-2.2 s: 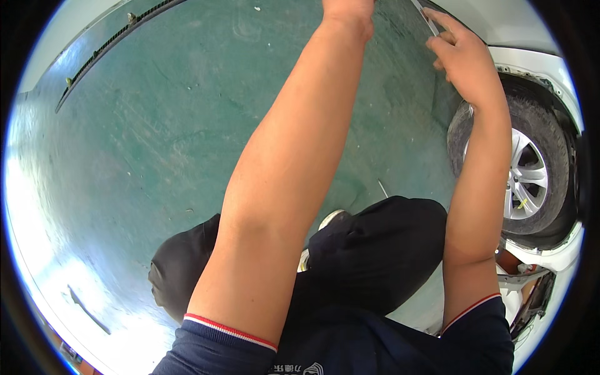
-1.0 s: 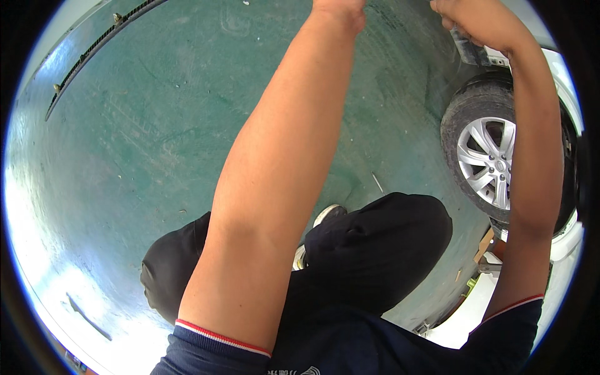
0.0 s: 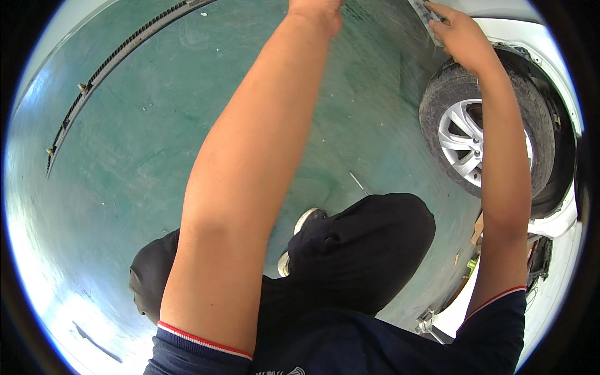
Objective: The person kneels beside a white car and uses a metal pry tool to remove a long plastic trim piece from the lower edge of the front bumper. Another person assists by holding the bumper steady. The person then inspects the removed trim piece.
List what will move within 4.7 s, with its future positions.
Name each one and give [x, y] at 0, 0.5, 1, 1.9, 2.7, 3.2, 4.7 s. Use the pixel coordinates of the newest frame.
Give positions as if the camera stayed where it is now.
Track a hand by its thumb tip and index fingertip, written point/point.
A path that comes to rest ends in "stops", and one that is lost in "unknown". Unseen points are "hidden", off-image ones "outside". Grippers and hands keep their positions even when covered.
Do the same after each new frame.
long gray plastic trim strip: [195, 5] [195, 8] [217, 5] [263, 4] [273, 5] [207, 88] [197, 126]
forked metal pry tool: [433, 17] [432, 15] [435, 6] [459, 27] [448, 22] [377, 74] [120, 38]
left hand: outside outside outside outside outside [257, 81]/[260, 81] [80, 24]/[88, 7]
right hand: [433, 22]/[428, 6] [431, 18]/[429, 4] [435, 11]/[432, 9] [454, 29]/[453, 22] [457, 24]/[454, 25] [384, 84]/[378, 72] [96, 42]/[118, 30]

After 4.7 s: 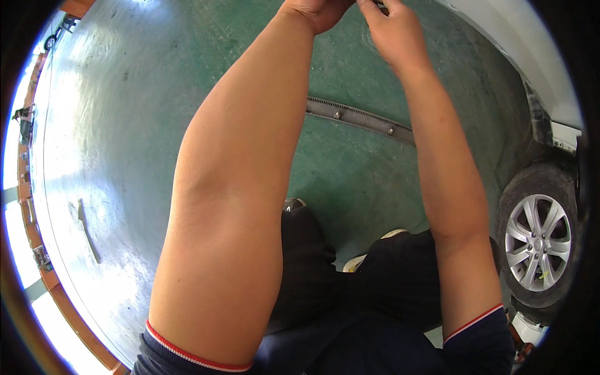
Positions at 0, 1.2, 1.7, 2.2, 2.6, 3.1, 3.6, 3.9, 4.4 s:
forked metal pry tool: [382, 7] [392, 7] [394, 2] outside [391, 2] [390, 6] [385, 37] [366, 46] [372, 45]
right hand: outside outside outside outside outside outside/[374, 8] [377, 30]/[376, 30] [360, 47]/[358, 51] [368, 47]/[365, 54]

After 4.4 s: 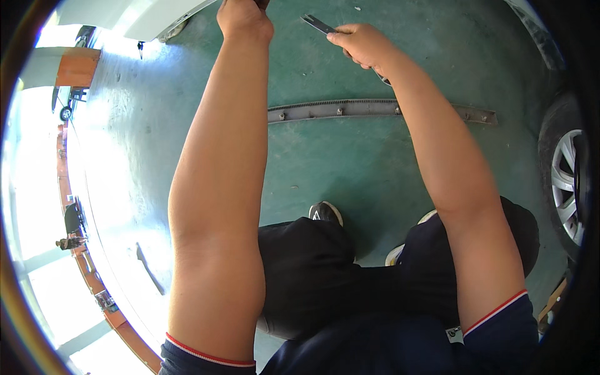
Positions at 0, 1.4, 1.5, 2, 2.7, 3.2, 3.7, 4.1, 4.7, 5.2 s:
forked metal pry tool: [334, 34] [339, 40] [341, 38] [335, 30] [339, 31] [342, 36] [341, 40] [342, 37] [396, 3] outside
left hand: outside outside outside outside outside outside outside [281, 23]/[286, 34] outside outside
right hand: [329, 38]/[333, 45] [334, 40]/[339, 51] [336, 40]/[340, 50] [331, 35]/[332, 42] [336, 35]/[337, 43] [336, 40]/[337, 46] [335, 43]/[336, 49] [336, 41]/[338, 49] outside outside

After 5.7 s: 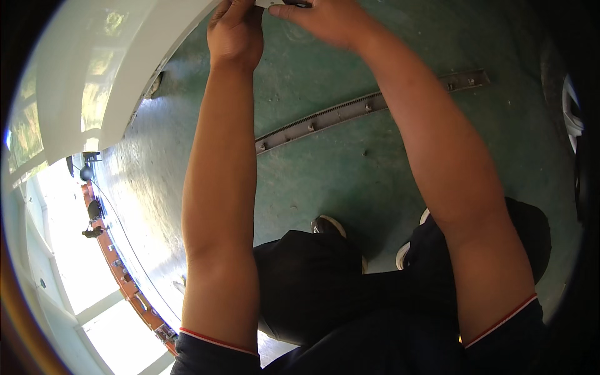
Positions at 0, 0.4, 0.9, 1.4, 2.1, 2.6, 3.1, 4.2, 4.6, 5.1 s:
forked metal pry tool: [292, 3] [292, 1] hidden hidden [297, 4] [303, 13] [307, 9] [304, 8] outside outside
right hand: [275, 3]/[292, 7] outside/[287, 5] outside outside [283, 2]/[293, 4] [296, 20]/[304, 22] [299, 15]/[309, 19] [296, 11]/[305, 22] [275, 4]/[287, 7] outside

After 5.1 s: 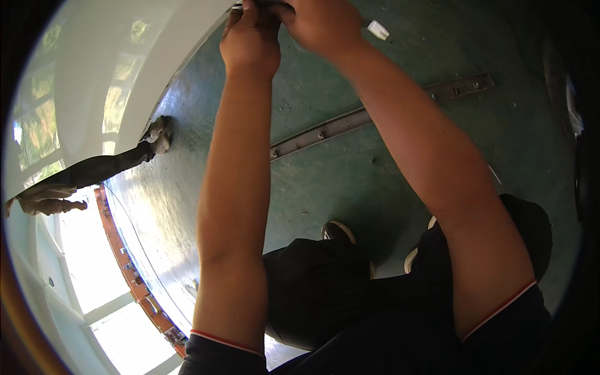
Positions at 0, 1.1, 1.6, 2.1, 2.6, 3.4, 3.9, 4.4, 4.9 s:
forked metal pry tool: [274, 5] [290, 12] [303, 9] [304, 9] [333, 6] outside outside outside outside
left hand: [249, 4]/outside outside [241, 4]/outside [234, 3]/outside [239, 17]/[250, 14] outside outside outside outside
right hand: [280, 10]/[287, 6] [280, 5]/[296, 9] [288, 15]/[301, 17] [294, 17]/[305, 21] [328, 7]/[336, 20] outside outside outside outside

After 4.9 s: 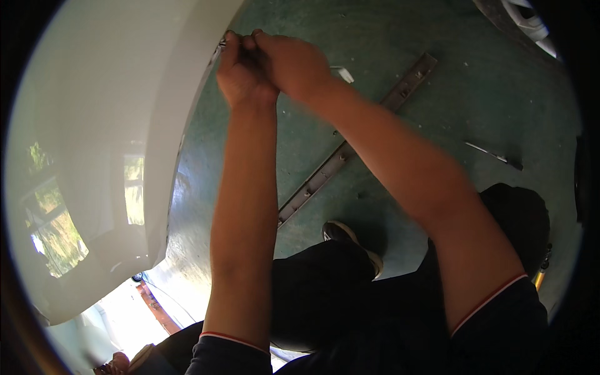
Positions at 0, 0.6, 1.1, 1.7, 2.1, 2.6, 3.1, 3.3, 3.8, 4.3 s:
forked metal pry tool: [255, 50] [258, 19] [263, 28] [269, 37] [278, 39] [281, 39] [287, 43] [288, 44] [294, 42] [251, 52]
small white plastic clip: hidden hidden hidden [219, 49] [219, 49] [219, 47] [220, 47] [223, 46] [249, 41] hidden
left hand: [229, 36]/[238, 42] [244, 19]/[258, 6] [230, 27]/[238, 8] [220, 59]/[225, 48] [216, 56]/[223, 46] [218, 52]/[222, 47] [219, 53]/[221, 48] [215, 53]/[216, 49] [241, 52]/[243, 50] [224, 60]/[232, 49]
right hand: [264, 51]/[260, 45] [270, 15]/[281, 18] [257, 19]/[265, 19] [261, 51]/[279, 53] [267, 53]/[283, 57] [271, 51]/[287, 57] [278, 54]/[293, 61] [278, 54]/[293, 60] [284, 52]/[297, 61] [244, 61]/[257, 71]

